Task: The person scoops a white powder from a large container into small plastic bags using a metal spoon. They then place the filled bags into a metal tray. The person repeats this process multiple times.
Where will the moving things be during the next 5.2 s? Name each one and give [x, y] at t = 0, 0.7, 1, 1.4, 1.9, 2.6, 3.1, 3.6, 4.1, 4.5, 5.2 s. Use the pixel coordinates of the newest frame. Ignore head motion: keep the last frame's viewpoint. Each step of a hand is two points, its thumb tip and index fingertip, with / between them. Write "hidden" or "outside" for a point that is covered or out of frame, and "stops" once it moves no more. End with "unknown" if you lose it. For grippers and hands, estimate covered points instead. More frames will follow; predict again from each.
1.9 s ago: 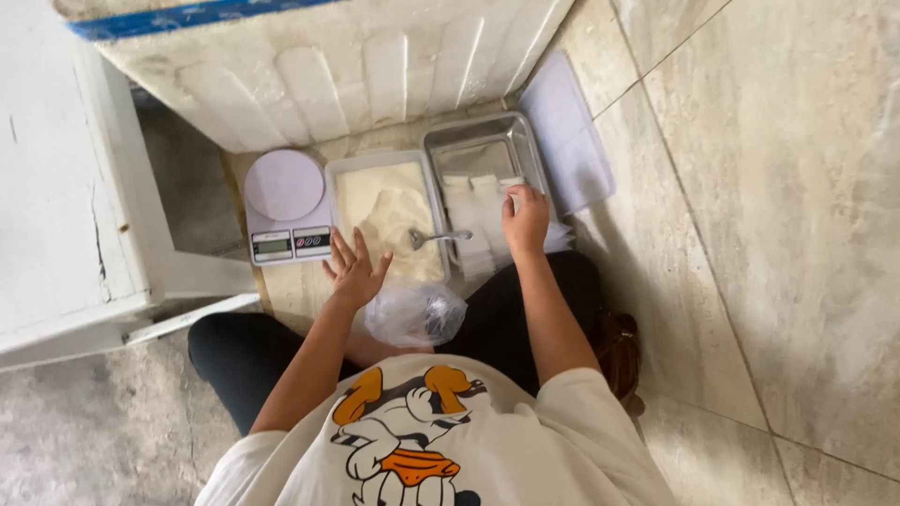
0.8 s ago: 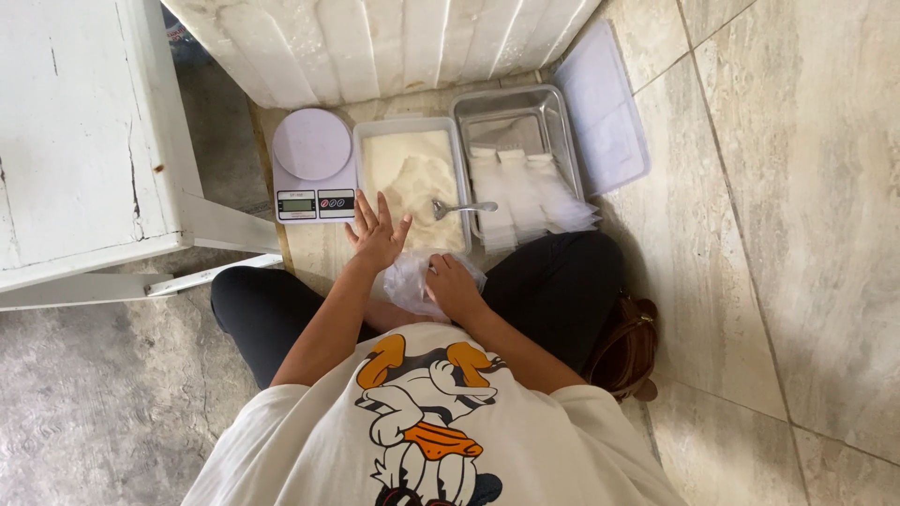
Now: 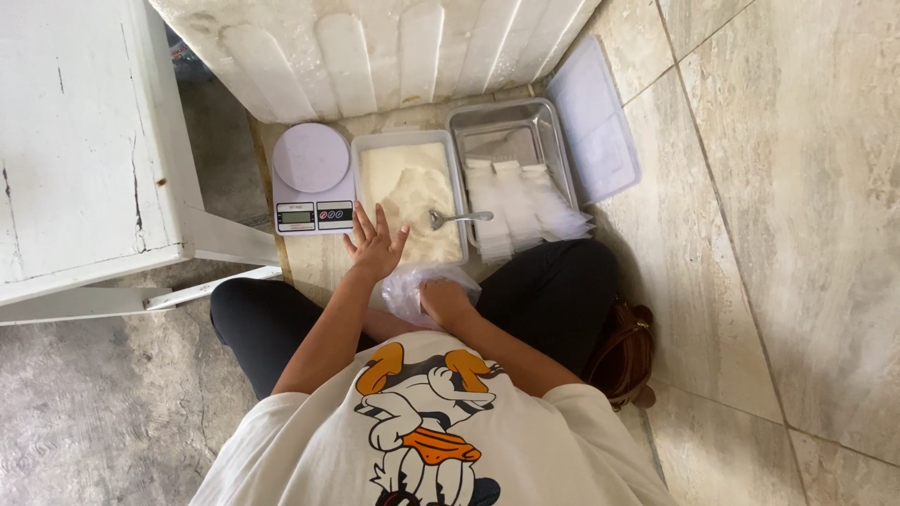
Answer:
small clear plastic pouch: hidden hidden hidden hidden [452, 267] [497, 217] [467, 206] [442, 205] [440, 208] [436, 208] [432, 207]
right hand: [428, 298]/[429, 294] [424, 300]/[426, 296] [424, 303]/[430, 301] [425, 299]/[432, 302] [458, 275]/[458, 269] [485, 230]/[491, 230] [460, 217]/[472, 219] [461, 205]/[470, 204] [459, 207]/[469, 205] [458, 205]/[463, 205] [450, 208]/[450, 204]

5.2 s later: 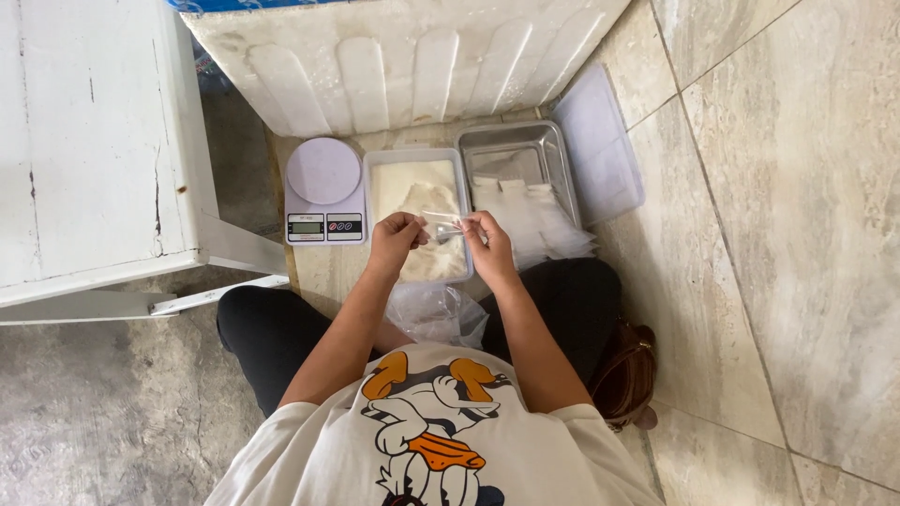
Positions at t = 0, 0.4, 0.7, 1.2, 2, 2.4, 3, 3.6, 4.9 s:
metal spoon: [454, 233] [454, 233] [454, 233] [454, 233] [457, 232] [441, 242] [463, 237] [473, 236] [476, 222]
small clear plastic pouch: [442, 224] [437, 229] [431, 232] [434, 234] [407, 229] [401, 230] [398, 237] [398, 236] [419, 238]
left hand: [420, 220]/[424, 225] [417, 220]/[422, 224] [449, 266]/[427, 205] [430, 244]/[428, 221] [416, 238]/[400, 222] [411, 239]/[394, 225] [408, 243]/[393, 230] [408, 243]/[392, 228] [422, 248]/[418, 225]
right hand: [459, 225]/[459, 221] [457, 232]/[449, 230] [442, 247]/[440, 231] [443, 252]/[441, 228] [472, 229]/[469, 229] [453, 243]/[448, 238] [483, 236]/[479, 234] [508, 232]/[500, 231] [512, 208]/[501, 211]

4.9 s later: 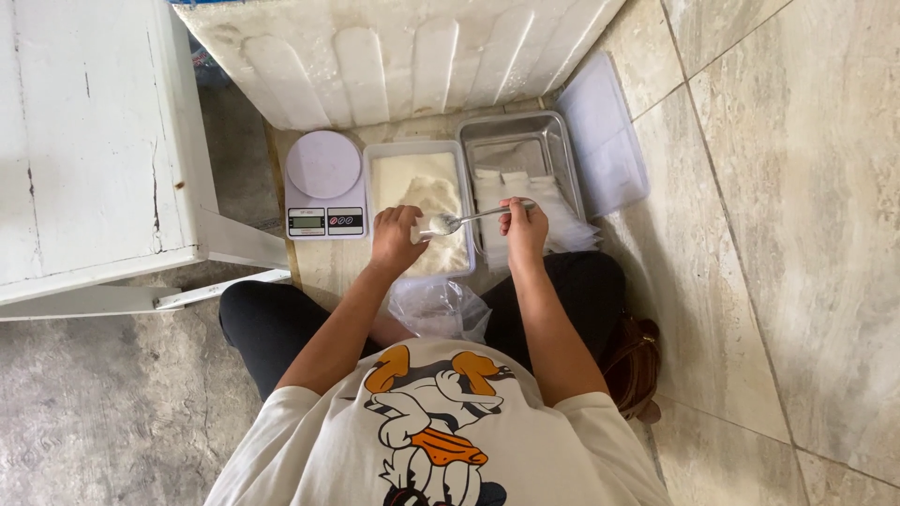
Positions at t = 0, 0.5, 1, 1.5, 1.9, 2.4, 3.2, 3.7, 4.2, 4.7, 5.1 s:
metal spoon: [477, 216] [444, 222] [480, 201] [462, 232] stops
small clear plastic pouch: [420, 232] [429, 226] [417, 225] [405, 219] [397, 214] [416, 214] [436, 222] [440, 224] [441, 224] [446, 230] [511, 184]
left hand: [424, 242]/[419, 219] [442, 234]/[435, 215] [429, 233]/[420, 220] [418, 225]/[406, 218] [419, 216]/[407, 211] [425, 221]/[409, 210] [441, 233]/[442, 219] [449, 232]/[448, 224] [437, 220]/[438, 217] [418, 246]/[414, 244] [409, 253]/[404, 248]
right hand: [514, 201]/[502, 205] [451, 224]/[444, 219] [512, 199]/[503, 197] [483, 230]/[483, 225] [460, 232]/[465, 236] [424, 215]/[435, 199] [441, 204]/[438, 202] [443, 206]/[439, 198] [447, 222]/[447, 214] [452, 226]/[449, 221] [509, 195]/[507, 188]

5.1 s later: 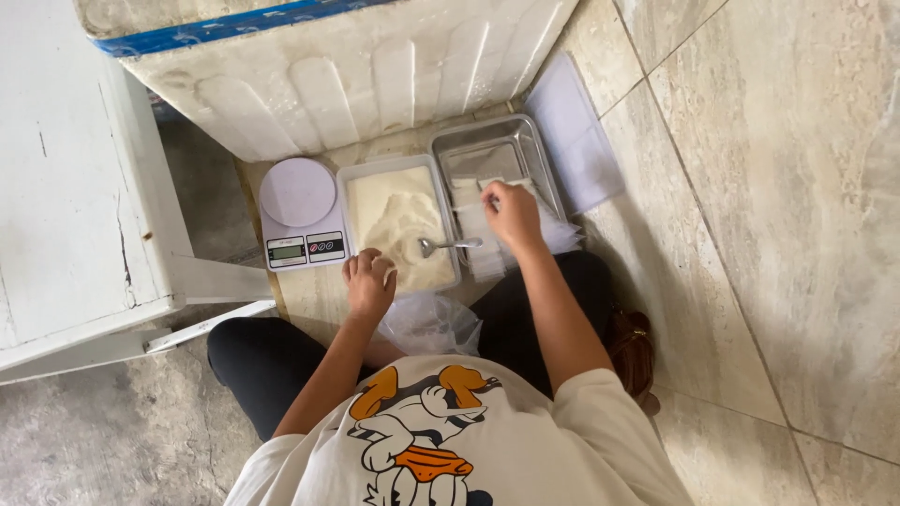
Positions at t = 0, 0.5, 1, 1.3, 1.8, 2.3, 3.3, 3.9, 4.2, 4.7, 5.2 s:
small clear plastic pouch: [487, 194] [469, 196] [466, 190] stops
left hand: [394, 273]/[388, 268] [398, 270]/[388, 257] [399, 270]/[388, 255] [398, 268]/[387, 254] [397, 271]/[388, 256] [396, 271]/[386, 255] [397, 269]/[388, 258] [426, 310]/[421, 290] [417, 310]/[410, 307] [394, 304]/[412, 288] [394, 301]/[415, 290]
right hand: [486, 205]/[484, 199] [478, 194]/[477, 195] [468, 194]/[467, 186] [457, 190]/[454, 175] [456, 206]/[453, 193] [467, 194]/[463, 176] [440, 322]/[437, 307] [444, 275]/[447, 278] [434, 285]/[432, 274] [417, 323]/[415, 324] [413, 316]/[415, 311]

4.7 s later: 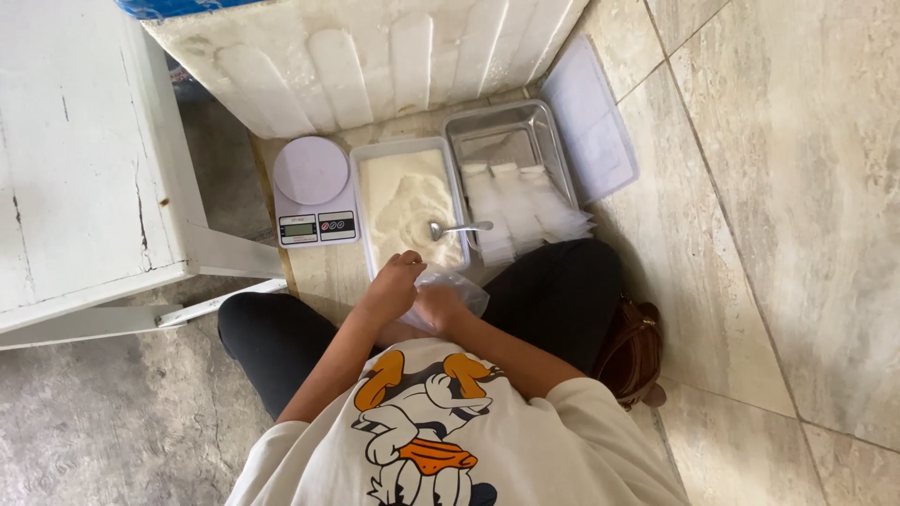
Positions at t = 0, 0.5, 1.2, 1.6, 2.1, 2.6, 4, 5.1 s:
small clear plastic pouch: hidden hidden [425, 281] [450, 238] [440, 230] [433, 221] [424, 229] [403, 227]
left hand: [404, 286]/[422, 271] [404, 283]/[426, 273] [411, 282]/[429, 270] [432, 239]/[436, 222] [425, 224]/[421, 229] [412, 223]/[408, 231] [424, 240]/[419, 217] [411, 236]/[395, 219]
right hand: [426, 307]/[424, 308] [421, 301]/[424, 296] [437, 306]/[434, 297] [467, 238]/[466, 227] [461, 215]/[465, 213] [453, 211]/[456, 208] [433, 240]/[431, 236] [470, 233]/[481, 217]

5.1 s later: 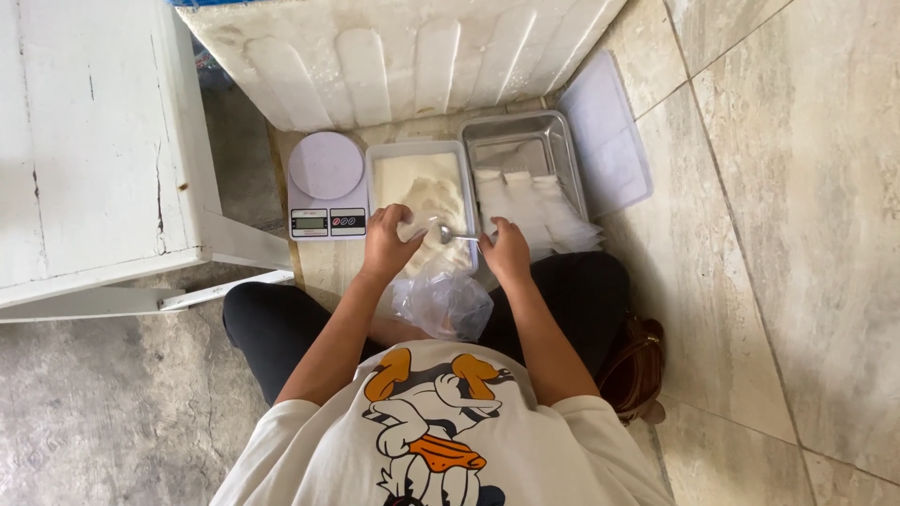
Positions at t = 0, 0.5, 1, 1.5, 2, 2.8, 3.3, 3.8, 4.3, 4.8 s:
metal spoon: [464, 236] [461, 232] [464, 226] [471, 235] [480, 232] [484, 214] [474, 213] [454, 214] [447, 213] [472, 221]
small clear plastic pouch: [415, 228] [406, 228] [404, 227] [404, 228] [401, 230] [415, 229] [426, 227] [433, 224] [431, 221] [407, 223]
left hand: [422, 237]/[408, 220] [414, 236]/[397, 223] [413, 235]/[397, 222] [414, 238]/[396, 224] [411, 238]/[395, 222] [416, 241]/[409, 219] [430, 240]/[423, 218] [442, 240]/[431, 216] [447, 233]/[435, 211] [411, 207]/[412, 201]
right hand: [481, 238]/[492, 222] [470, 234]/[470, 229] [479, 229]/[478, 225] [492, 232]/[489, 232] [509, 230]/[507, 229] [518, 202]/[512, 203] [502, 201]/[499, 203] [466, 207]/[462, 203] [462, 215]/[456, 211] [494, 219]/[491, 219]

